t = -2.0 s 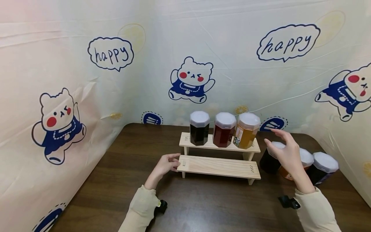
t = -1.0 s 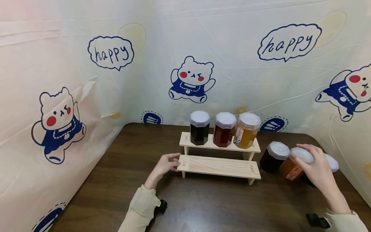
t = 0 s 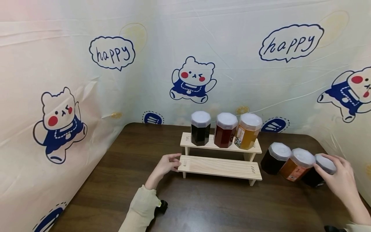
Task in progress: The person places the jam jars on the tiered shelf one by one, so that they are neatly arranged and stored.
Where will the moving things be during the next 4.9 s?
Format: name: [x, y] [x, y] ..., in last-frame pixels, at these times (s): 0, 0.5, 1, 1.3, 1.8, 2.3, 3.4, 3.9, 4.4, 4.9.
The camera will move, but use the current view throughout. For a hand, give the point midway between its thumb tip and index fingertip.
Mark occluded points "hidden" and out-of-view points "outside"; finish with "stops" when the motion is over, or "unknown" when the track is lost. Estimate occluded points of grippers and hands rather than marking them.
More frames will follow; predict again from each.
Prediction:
dark purple jam jar with white lid: [320, 171] [320, 171] [321, 171] [320, 171] [320, 171] [320, 177] [303, 175] [280, 168] [257, 162] [238, 159]
right hand: [316, 160] [319, 162] [320, 163] [320, 163] [317, 162] [320, 169] [302, 168] [277, 162] [253, 157] [232, 153]

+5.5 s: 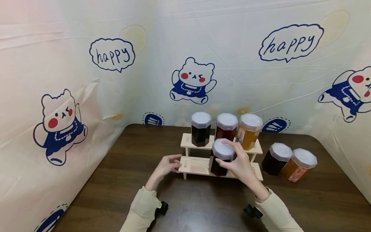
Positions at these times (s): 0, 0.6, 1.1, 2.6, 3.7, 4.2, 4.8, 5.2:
dark purple jam jar with white lid: [221, 157] [210, 156] [202, 156] stops
right hand: [214, 152] [202, 150] [194, 150] [196, 151] [218, 153] [236, 153] [256, 153] [270, 154]

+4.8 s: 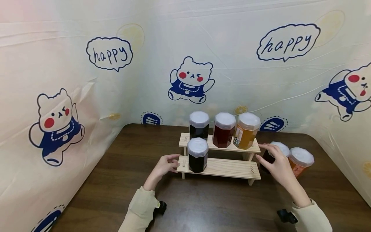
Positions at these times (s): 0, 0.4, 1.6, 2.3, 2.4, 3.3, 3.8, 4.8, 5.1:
orange jam jar with white lid: [297, 164] [297, 164] [297, 164] [296, 164] [296, 164] [296, 166] [296, 171] [271, 166] [260, 163]
right hand: [254, 152] [268, 153] [292, 156] [294, 157] [294, 157] [293, 159] [293, 163] [267, 159] [257, 157]

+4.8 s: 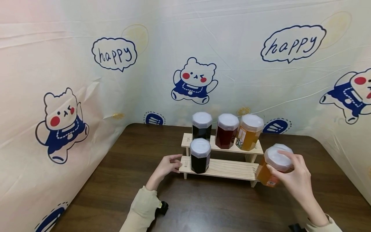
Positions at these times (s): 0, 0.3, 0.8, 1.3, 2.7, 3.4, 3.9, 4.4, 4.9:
orange jam jar with white lid: [274, 168] [263, 165] [249, 162] [238, 161] [221, 158] stops
right hand: [270, 161] [260, 158] [244, 156] [232, 155] [213, 152] [217, 153] [225, 153] [238, 153] [255, 153]

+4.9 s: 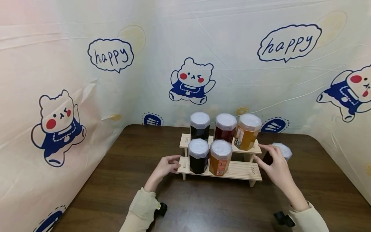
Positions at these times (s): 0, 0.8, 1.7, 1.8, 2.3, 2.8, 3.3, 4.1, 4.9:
right hand: [253, 152] [272, 152] [276, 151] stops

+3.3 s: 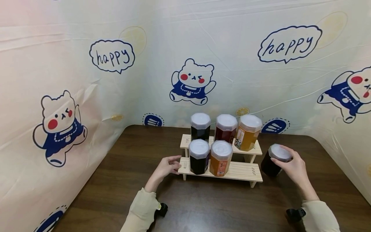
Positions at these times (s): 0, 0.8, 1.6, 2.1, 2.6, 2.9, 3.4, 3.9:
dark brown jam jar with white lid: [276, 160] [277, 162] [278, 161] [271, 161] [258, 162] [253, 161] [247, 161] [245, 161]
right hand: [273, 152] [275, 153] [275, 152] [267, 153] [254, 153] [248, 153] [243, 153] [240, 153]

